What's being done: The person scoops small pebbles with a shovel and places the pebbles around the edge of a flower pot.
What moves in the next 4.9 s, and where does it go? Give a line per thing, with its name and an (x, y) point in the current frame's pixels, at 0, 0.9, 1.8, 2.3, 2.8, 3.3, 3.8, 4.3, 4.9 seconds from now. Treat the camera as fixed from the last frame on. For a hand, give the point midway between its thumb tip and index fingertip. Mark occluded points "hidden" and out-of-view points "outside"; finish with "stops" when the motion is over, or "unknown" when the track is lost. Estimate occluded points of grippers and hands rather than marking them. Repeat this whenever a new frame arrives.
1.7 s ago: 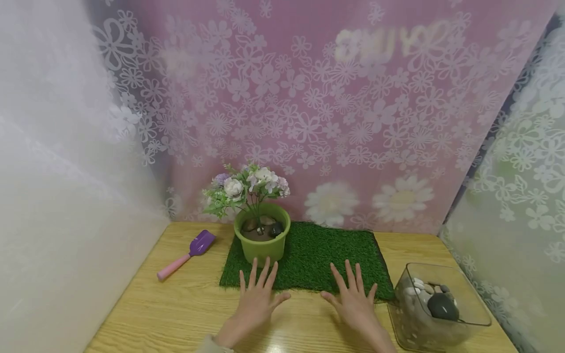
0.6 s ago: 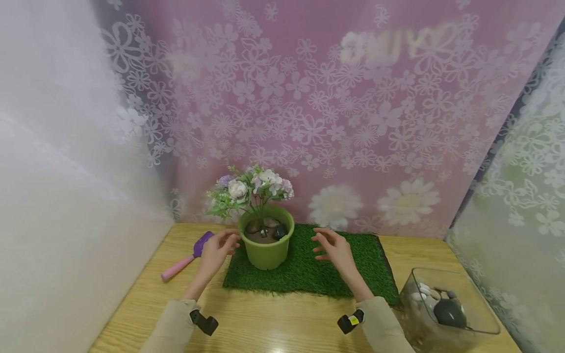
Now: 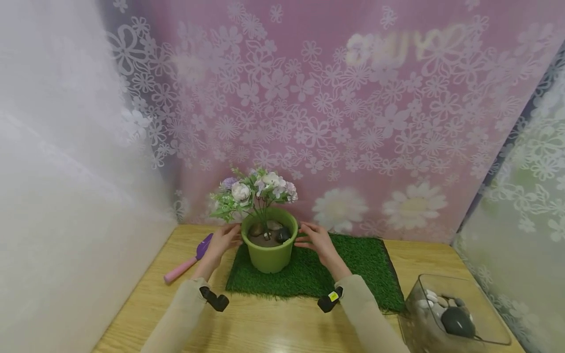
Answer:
green flower pot with flowers: (270, 241) (271, 240) (296, 237) (316, 238) (316, 247) stops
left hand: (246, 225) (249, 223) (275, 219) (295, 221) (295, 227) (296, 230) (296, 230) (290, 239) (323, 249)
right hand: (306, 223) (303, 223) (332, 220) (352, 223) (351, 229) (351, 231) (351, 232) (360, 239) (374, 252)

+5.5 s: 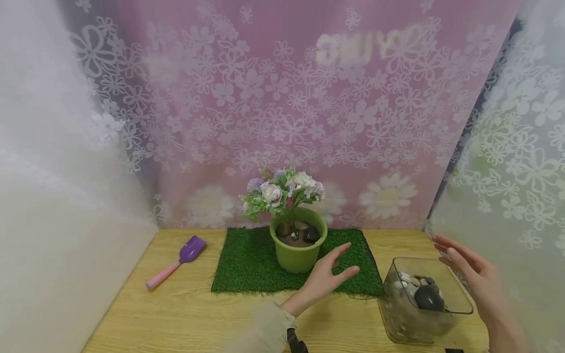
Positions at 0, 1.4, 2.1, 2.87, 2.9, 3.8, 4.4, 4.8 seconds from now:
clear container of pebbles: (422, 301) (421, 302) (398, 303) (367, 300) (365, 300) (328, 294) (310, 294) (303, 292)
large black pebble: (429, 298) (428, 299) (403, 301) (370, 297) (369, 297) (330, 292) (313, 290) (305, 289)
flat gray pebble: hidden hidden hidden (352, 299) (350, 299) (311, 294) (293, 293) (286, 292)
left hand: (359, 254) (404, 281) (380, 282) (347, 278) (345, 278) (308, 275) (291, 275) (284, 274)
right hand: (447, 243) (454, 267) (430, 268) (398, 266) (396, 266) (356, 261) (338, 260) (329, 258)

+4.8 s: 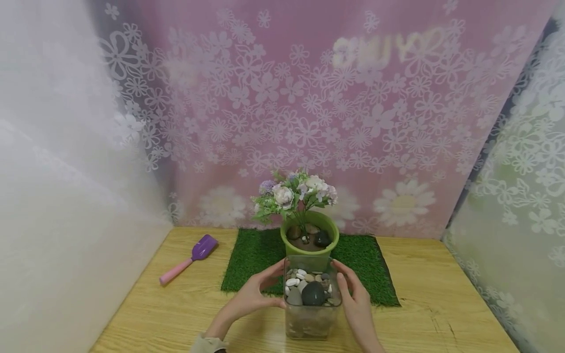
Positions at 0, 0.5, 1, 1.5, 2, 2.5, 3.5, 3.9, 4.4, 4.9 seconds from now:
purple shovel with pink handle: (193, 258) (193, 258) (193, 258) (193, 258) (193, 258) (193, 258) (193, 259) (192, 259) (192, 259) (191, 247)
left hand: (293, 277) (291, 277) (291, 276) (292, 276) (289, 275) (251, 259) (188, 267) (185, 270) (184, 268) (184, 255)
right hand: (340, 264) (337, 263) (338, 264) (337, 268) (334, 280) stops

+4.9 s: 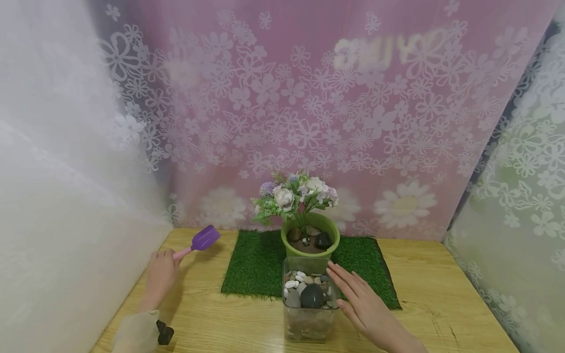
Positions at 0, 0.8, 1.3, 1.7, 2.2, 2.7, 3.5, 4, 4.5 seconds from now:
purple shovel with pink handle: (192, 248) (205, 233) (225, 230) (246, 235) (278, 248) (289, 255) (291, 272) (291, 277) (292, 278)
left hand: (184, 256) (194, 239) (214, 232) (236, 233) (272, 239) (284, 240) (287, 259) (286, 266) (285, 267)

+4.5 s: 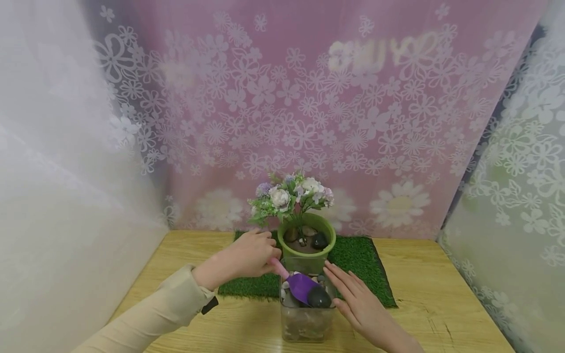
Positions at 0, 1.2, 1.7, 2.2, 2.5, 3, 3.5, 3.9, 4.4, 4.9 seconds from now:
purple shovel with pink handle: (289, 277) (290, 278) (289, 278) (289, 278) (288, 279) (286, 279) (273, 264) (267, 247) (271, 235) (275, 232)
large black pebble: (319, 298) (321, 290) (321, 289) (320, 289) (321, 288) (321, 287) (307, 266) (298, 247) (300, 235) (302, 236)
left hand: (282, 267) (281, 271) (280, 268) (280, 270) (280, 272) (276, 274) (263, 260) (257, 245) (264, 232) (268, 227)

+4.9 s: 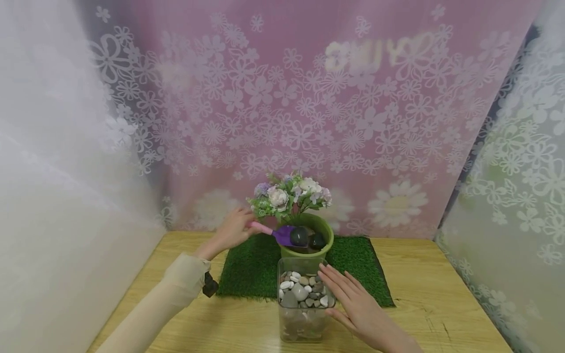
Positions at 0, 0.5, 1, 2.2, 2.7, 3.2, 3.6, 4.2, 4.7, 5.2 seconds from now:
purple shovel with pink handle: (273, 232) (277, 231) (277, 226) (261, 231) (261, 236) (282, 255) (289, 259) (289, 262) (286, 269) (289, 273)
large black pebble: (299, 236) (305, 244) (303, 249) stops
flat gray pebble: (289, 300) (289, 300) (289, 300) (289, 300) (289, 300) (289, 300) (289, 300) (306, 302) (316, 300) (316, 297)
left hand: (266, 227) (272, 224) (271, 219) (255, 228) (254, 228) (283, 242) (297, 246) (292, 251) (282, 256) (286, 262)

